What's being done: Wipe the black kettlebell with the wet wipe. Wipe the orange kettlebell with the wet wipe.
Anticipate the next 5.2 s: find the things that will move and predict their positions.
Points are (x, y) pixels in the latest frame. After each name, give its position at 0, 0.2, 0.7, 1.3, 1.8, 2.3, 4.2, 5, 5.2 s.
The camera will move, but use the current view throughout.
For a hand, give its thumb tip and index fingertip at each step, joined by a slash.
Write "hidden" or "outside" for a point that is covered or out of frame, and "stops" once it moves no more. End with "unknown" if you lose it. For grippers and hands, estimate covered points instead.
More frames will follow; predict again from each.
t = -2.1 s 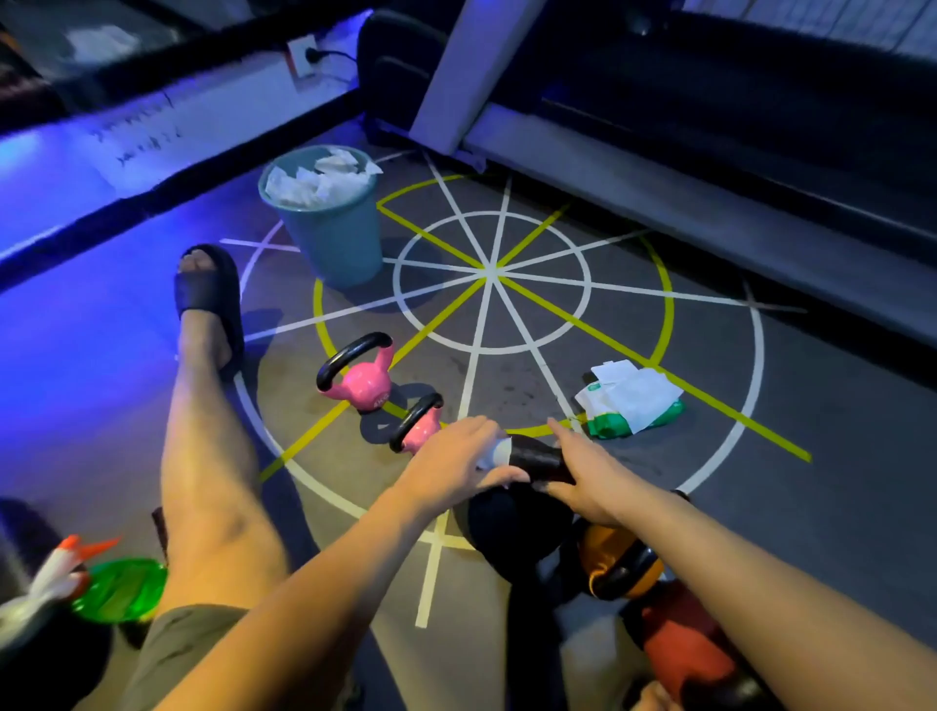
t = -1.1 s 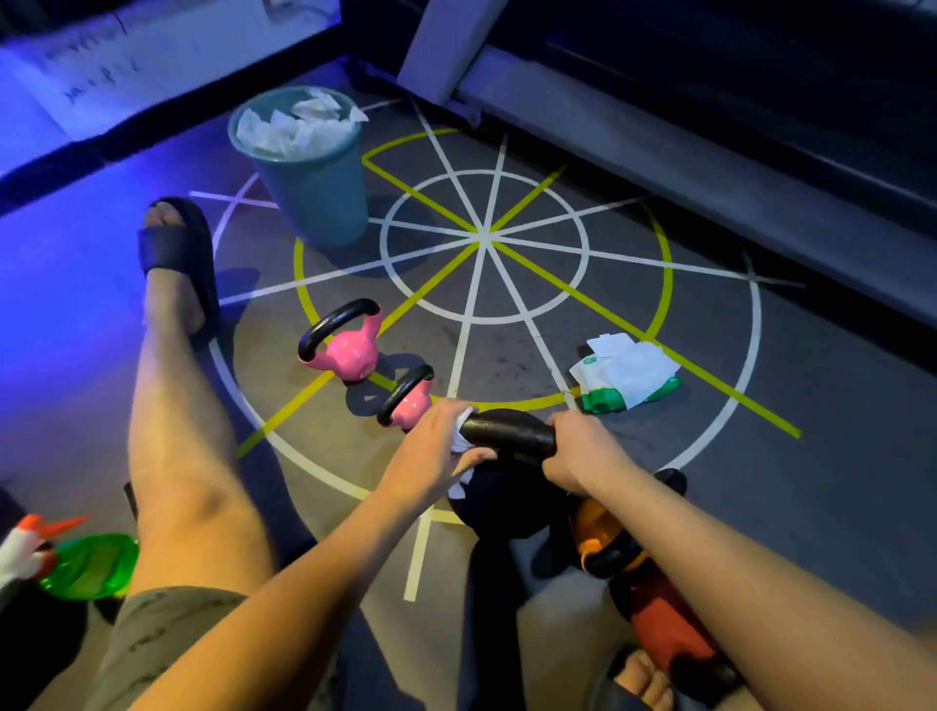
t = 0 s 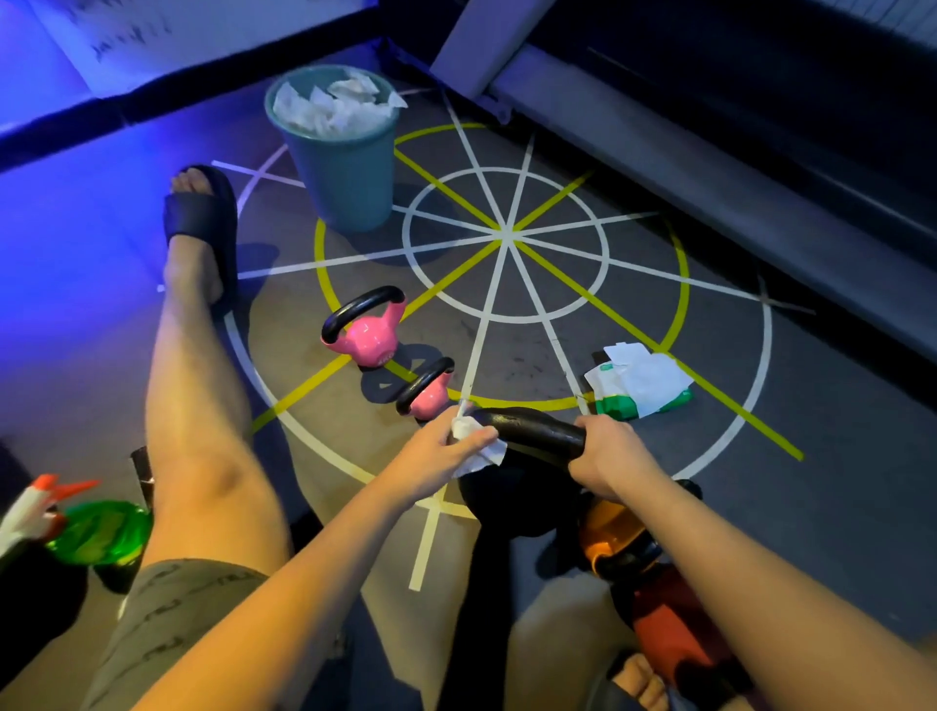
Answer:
black kettlebell: (524, 476) (523, 475) (525, 475) (523, 476) (521, 472) (516, 474) (544, 451) (528, 440) (528, 440)
white wet wipe: (477, 444) (464, 427) (466, 434) (469, 422) (472, 443) (459, 453) (523, 405) (732, 455) (801, 443)
left hand: (495, 428)/(489, 420) (502, 455)/(491, 423) (502, 439)/(485, 409) (517, 455)/(490, 390) (502, 445)/(494, 417) (494, 461)/(476, 447) (527, 433)/(530, 432) (707, 454)/(721, 420) (704, 463)/(688, 448)
right hand: (582, 465)/(566, 444) (579, 464)/(564, 440) (577, 466)/(563, 441) (577, 465)/(565, 438) (580, 462)/(567, 434) (582, 463)/(568, 425) (588, 341)/(590, 353) (746, 474)/(740, 447) (812, 440)/(807, 449)

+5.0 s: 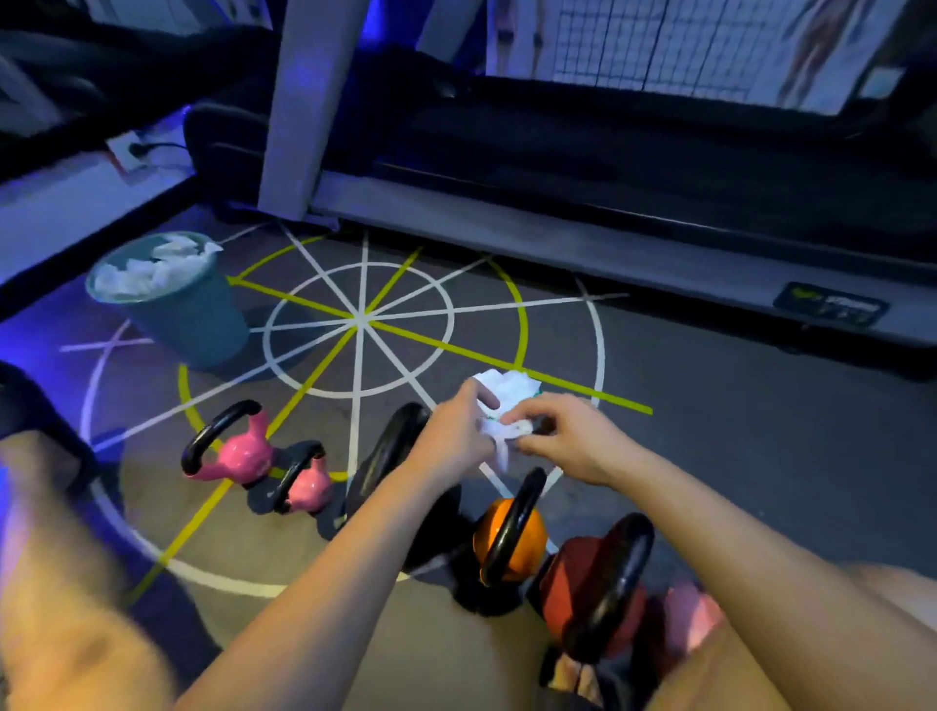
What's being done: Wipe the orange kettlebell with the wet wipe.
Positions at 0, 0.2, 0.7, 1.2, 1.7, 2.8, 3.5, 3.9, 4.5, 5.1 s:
orange kettlebell: (511, 535) (511, 535) (518, 544) (478, 559) (481, 574) (473, 589) (466, 585) (477, 586) (487, 586) (488, 583)
white wet wipe: (504, 434) (555, 405) (553, 432) (518, 484) (489, 512) (492, 544) (464, 535) (484, 554) (488, 530) (478, 539)
left hand: (493, 441)/(493, 410) (505, 449)/(490, 442) (546, 509)/(536, 512) (463, 561)/(458, 587) (463, 593)/(449, 608) (458, 597)/(442, 584) (437, 582)/(433, 584) (457, 584)/(446, 582) (483, 582)/(483, 573) (482, 582)/(483, 561)
right hand: (511, 444)/(500, 426) (559, 400)/(564, 407) (562, 428)/(545, 433) (529, 488)/(512, 470) (499, 512)/(494, 507) (485, 563)/(471, 540) (471, 541)/(441, 520) (485, 564)/(461, 534) (510, 563)/(488, 524) (500, 565)/(475, 524)

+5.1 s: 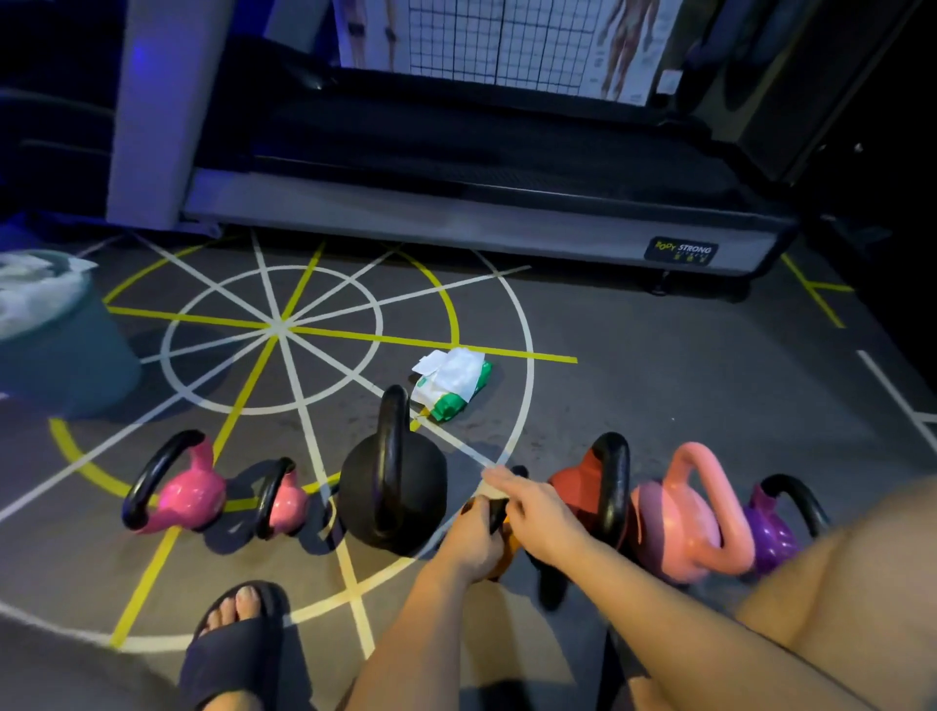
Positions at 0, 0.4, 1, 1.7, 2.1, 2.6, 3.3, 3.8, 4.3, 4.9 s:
white wet wipe: (492, 488) (500, 473) (496, 497) (491, 496) (456, 537) (457, 554) (464, 543) (471, 548) (461, 573) (465, 572)
left hand: (506, 523)/(498, 507) (508, 523)/(498, 497) (512, 563)/(476, 545) (493, 565)/(469, 541) (479, 586)/(461, 555) (470, 593)/(463, 560) (478, 567)/(477, 564) (461, 549)/(470, 566) (457, 588)/(471, 580) (484, 579)/(478, 578)
right hand: (518, 503)/(484, 476) (513, 495)/(483, 478) (520, 523)/(481, 496) (524, 508)/(492, 483) (484, 569)/(440, 546) (487, 594)/(435, 571) (512, 532)/(477, 480) (514, 516)/(480, 484) stops

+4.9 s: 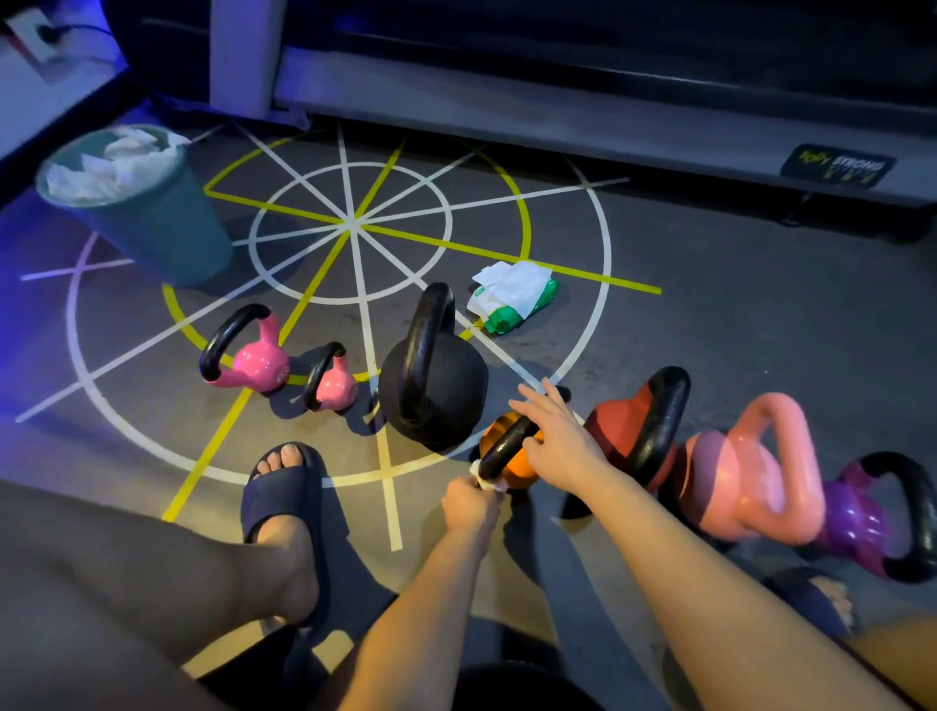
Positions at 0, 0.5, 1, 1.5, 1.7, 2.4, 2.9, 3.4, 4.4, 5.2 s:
orange kettlebell: (512, 447) (508, 448) (507, 447) (510, 448) (508, 449) (517, 446) (534, 447) (544, 447) (524, 450) (494, 462)
white wet wipe: (485, 476) (477, 471) (487, 485) (481, 478) (480, 478) (492, 449) (521, 428) (546, 410) (517, 401) (515, 417)
left hand: (502, 487)/(497, 485) (497, 487)/(497, 467) (506, 503)/(497, 496) (504, 485)/(498, 481) (485, 484)/(490, 482) (497, 464)/(490, 429) (521, 448)/(524, 411) (540, 429)/(528, 383) (507, 389)/(516, 414) (462, 463)/(464, 455)
right hand: (534, 437)/(511, 397) (533, 439)/(508, 400) (528, 437)/(505, 399) (532, 434)/(504, 404) (525, 433)/(500, 405) (539, 433)/(504, 405) (559, 422)/(537, 367) (565, 412)/(552, 380) (529, 420)/(524, 392) (529, 430)/(521, 420)

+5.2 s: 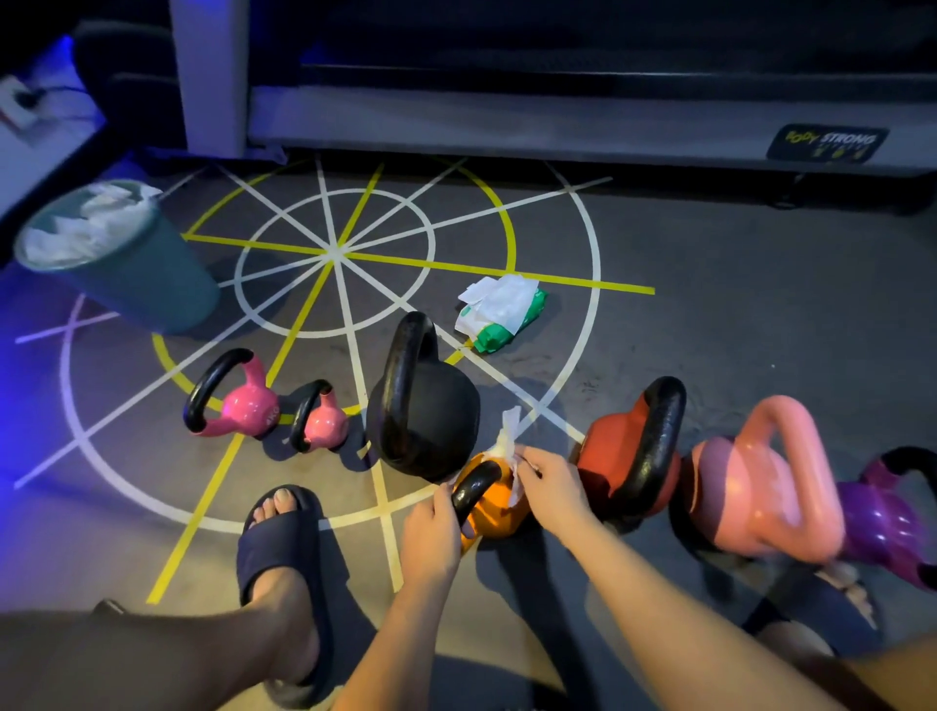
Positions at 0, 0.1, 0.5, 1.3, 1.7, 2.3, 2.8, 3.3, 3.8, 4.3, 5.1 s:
orange kettlebell: (488, 495) (487, 494) (492, 493) (495, 485) (513, 481) (523, 486) (525, 495) stops
white wet wipe: (507, 444) (502, 444) (506, 457) (486, 435) (520, 420) (537, 440) (565, 474) (552, 520) (547, 522) (546, 504) (497, 521)
left hand: (454, 499)/(455, 490) (454, 498)/(456, 492) (469, 515)/(463, 494) (458, 443)/(479, 482) (490, 423)/(496, 458) (504, 445)/(449, 446) (507, 435)/(442, 420) (550, 440)/(518, 406) (551, 474)/(531, 409) (538, 481)/(537, 408) (537, 481)/(541, 408)
right hand: (521, 457)/(514, 447) (519, 459)/(505, 442) (528, 481)/(505, 448) (516, 454)/(489, 420) (557, 430)/(530, 407) (574, 456)/(556, 429) (567, 489)/(546, 491) (565, 528)/(536, 520) (563, 530)/(553, 536) (550, 498)/(538, 490) (549, 533)/(534, 536)

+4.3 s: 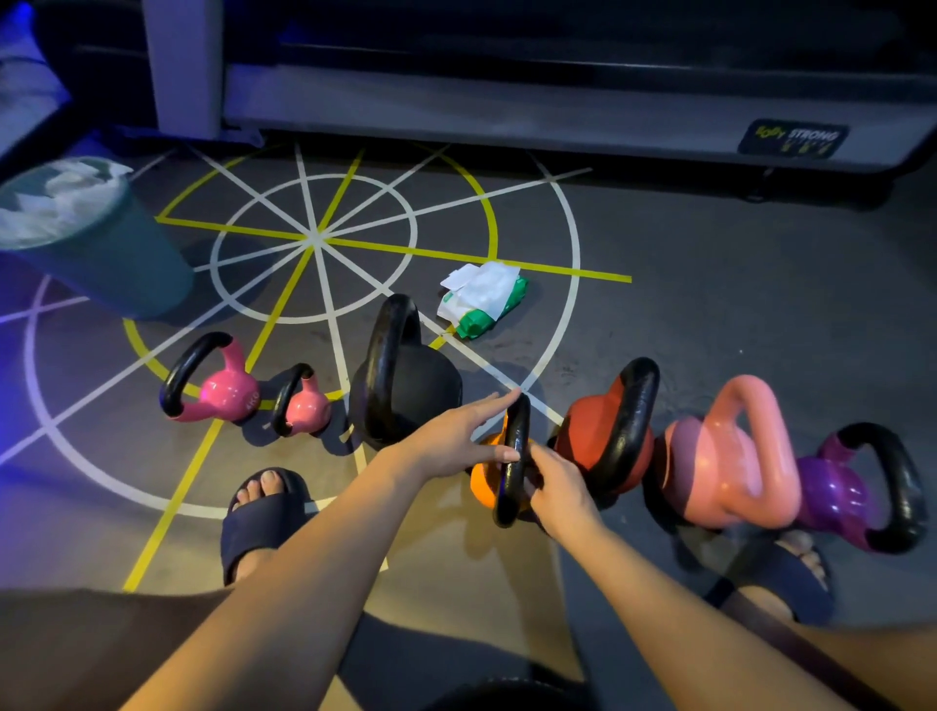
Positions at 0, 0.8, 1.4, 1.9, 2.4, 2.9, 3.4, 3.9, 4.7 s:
white wet wipe: (527, 481) (480, 499) (488, 489) (497, 479) (526, 498) (492, 484) (516, 499) (526, 464) (525, 486)
right hand: (531, 475)/(519, 468) (530, 509)/(515, 512) (523, 517)/(517, 514) (526, 513)/(505, 511) (532, 504)/(509, 506) (529, 509)/(508, 512) (525, 509)/(498, 498) (523, 451)/(512, 438) (522, 459)/(515, 476)

